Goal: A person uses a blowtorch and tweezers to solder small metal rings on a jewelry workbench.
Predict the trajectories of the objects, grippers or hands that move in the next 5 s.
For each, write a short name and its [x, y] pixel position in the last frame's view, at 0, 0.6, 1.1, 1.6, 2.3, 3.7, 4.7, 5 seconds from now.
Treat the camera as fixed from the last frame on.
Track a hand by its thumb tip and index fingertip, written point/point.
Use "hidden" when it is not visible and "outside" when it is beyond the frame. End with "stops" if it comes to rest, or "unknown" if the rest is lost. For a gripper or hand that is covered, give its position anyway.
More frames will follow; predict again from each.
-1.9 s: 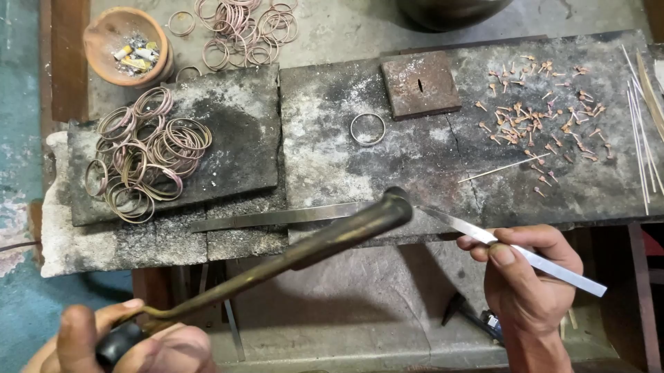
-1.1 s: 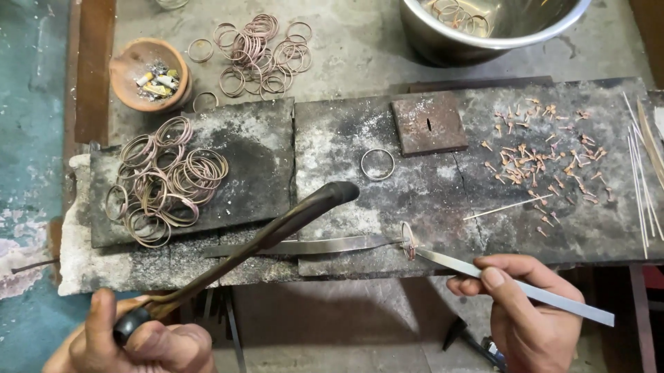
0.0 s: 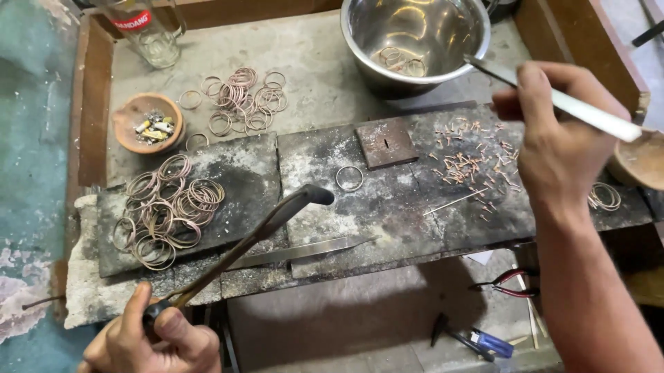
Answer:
brass blowtorch: [237, 252] [208, 233] [291, 192] [361, 172] [365, 179] [250, 285] [280, 296] [281, 297]
shiny steel tweezers: [555, 98] [425, 196] [481, 274] [476, 290] [470, 293] [484, 265] [482, 275] [482, 274]
thin metal ring: [350, 178] [351, 177] [389, 226] [387, 236] [379, 236] [382, 231] stops
thin solder wire: [455, 201] [455, 201] [455, 201] [455, 201] [455, 201] [424, 200] hidden hidden
left hand: [162, 316]/[141, 286] [149, 303]/[130, 280] [286, 256]/[251, 246] [309, 259]/[298, 242] [310, 258]/[301, 242] [134, 346]/[124, 299] [171, 352]/[141, 303] [171, 354]/[140, 301]
right hand: [525, 66]/[519, 67] [398, 195]/[398, 178] [453, 262]/[457, 257] [451, 271]/[447, 269] [441, 275]/[442, 271] [470, 268]/[477, 253] [469, 281]/[477, 266] [469, 279]/[476, 265]

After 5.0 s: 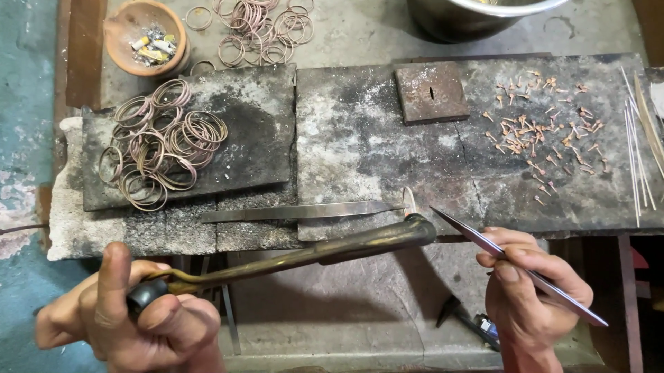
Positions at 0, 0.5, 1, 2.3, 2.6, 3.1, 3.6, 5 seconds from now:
brass blowtorch: [282, 261] [284, 260] [285, 260] [286, 255] [286, 255] [287, 255] [264, 237] [235, 220]
shiny steel tweezers: [519, 266] [519, 267] [519, 268] [518, 269] [518, 269] [520, 271] [533, 268] [627, 263]
left hand: [147, 312]/[117, 246] [151, 307]/[121, 242] [149, 306]/[122, 239] [152, 300]/[125, 235] [153, 300]/[126, 235] [151, 302]/[124, 236] [146, 297]/[103, 238] [142, 270]/[115, 239]
right hand: [501, 269]/[513, 255] [502, 272]/[516, 257] [501, 272]/[514, 257] [499, 273]/[511, 258] [497, 273]/[511, 259] [495, 274]/[510, 258] [515, 272]/[529, 256] [608, 256]/[628, 252]

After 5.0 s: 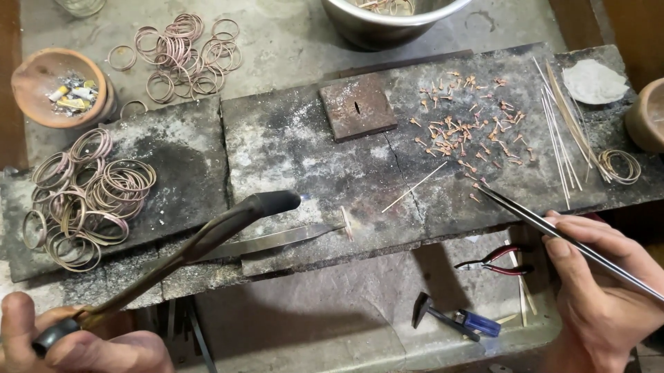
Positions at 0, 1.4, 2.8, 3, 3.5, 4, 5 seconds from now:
brass blowtorch: [176, 262] [182, 269] [181, 283] [183, 283] [187, 285] [197, 286] [230, 295]
shiny steel tweezers: [569, 241] [508, 269] [500, 271] [495, 265] [488, 263] [458, 256] [466, 248]
tiny copper stud: [478, 183] [378, 225] [381, 223] [372, 223] [374, 220] [371, 217] [377, 215]
left hand: [67, 339]/[39, 308] [61, 347]/[17, 300] [43, 372]/[6, 314] [47, 369]/[8, 313] [49, 369]/[8, 313] outside/[20, 314] outside/[59, 313]
right hand: [552, 236]/[568, 230] [465, 268]/[468, 257] [465, 265]/[471, 250] [458, 264]/[459, 253] [465, 253]/[468, 237] [448, 242]/[440, 236] [456, 249]/[463, 240]

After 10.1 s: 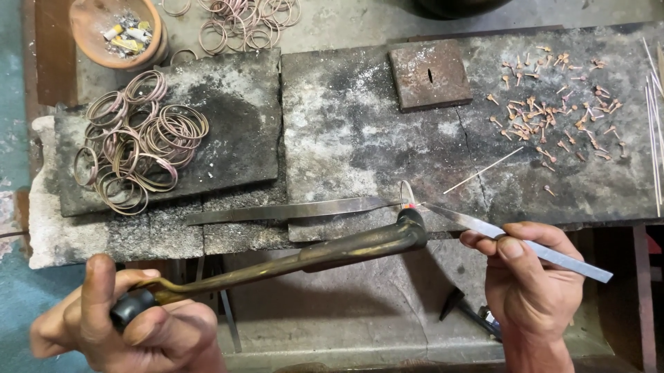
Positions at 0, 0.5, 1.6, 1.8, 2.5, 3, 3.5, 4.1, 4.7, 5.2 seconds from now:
brass blowtorch: [274, 267] [274, 267] [273, 266] [245, 259] [247, 257] [287, 277] [291, 274] stops
shiny steel tweezers: [517, 241] [516, 242] [517, 241] [517, 242] [518, 243] [528, 250] [529, 248] [528, 246] [524, 241] [525, 241]
left hand: [140, 321]/[98, 256] [139, 319]/[96, 257] [134, 319]/[93, 261] [123, 333]/[61, 278] [123, 322]/[68, 265] [191, 318]/[92, 289] [179, 335]/[148, 324] [202, 345]/[155, 335] [172, 336]/[96, 278] [192, 332]/[153, 332]
right hand: [508, 246]/[513, 231] [507, 246]/[513, 231] [507, 246]/[513, 231] [507, 245]/[513, 232] [512, 245]/[511, 231] [520, 252]/[523, 238] [514, 248]/[519, 230] stops

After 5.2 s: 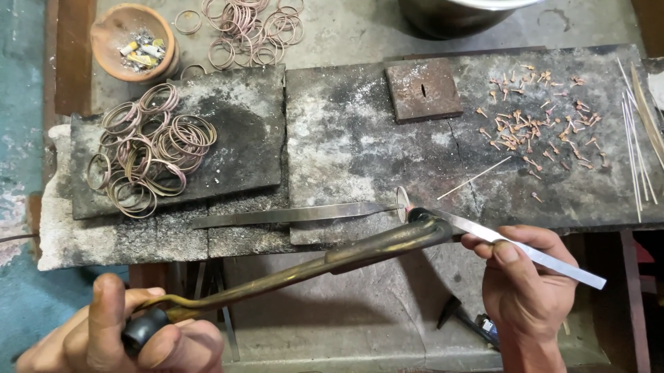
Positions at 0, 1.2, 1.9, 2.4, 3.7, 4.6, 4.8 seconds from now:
brass blowtorch: [293, 274] [282, 273] [226, 166] [395, 133] [394, 129] [397, 131] [376, 115]
shiny steel tweezers: [516, 247] [518, 250] [494, 259] [497, 261] [521, 260] [513, 253] [496, 304]
left hand: [195, 331]/[161, 326] [194, 343]/[152, 335] [120, 248]/[82, 226] [319, 226]/[312, 200] [320, 220]/[312, 200] [325, 222]/[314, 203] [334, 225]/[296, 204]
right hand: [504, 251]/[508, 233] [505, 251]/[509, 235] [467, 254]/[482, 236] [460, 243]/[468, 234] [507, 246]/[501, 236] [497, 235]/[487, 228] [470, 296]/[490, 273]

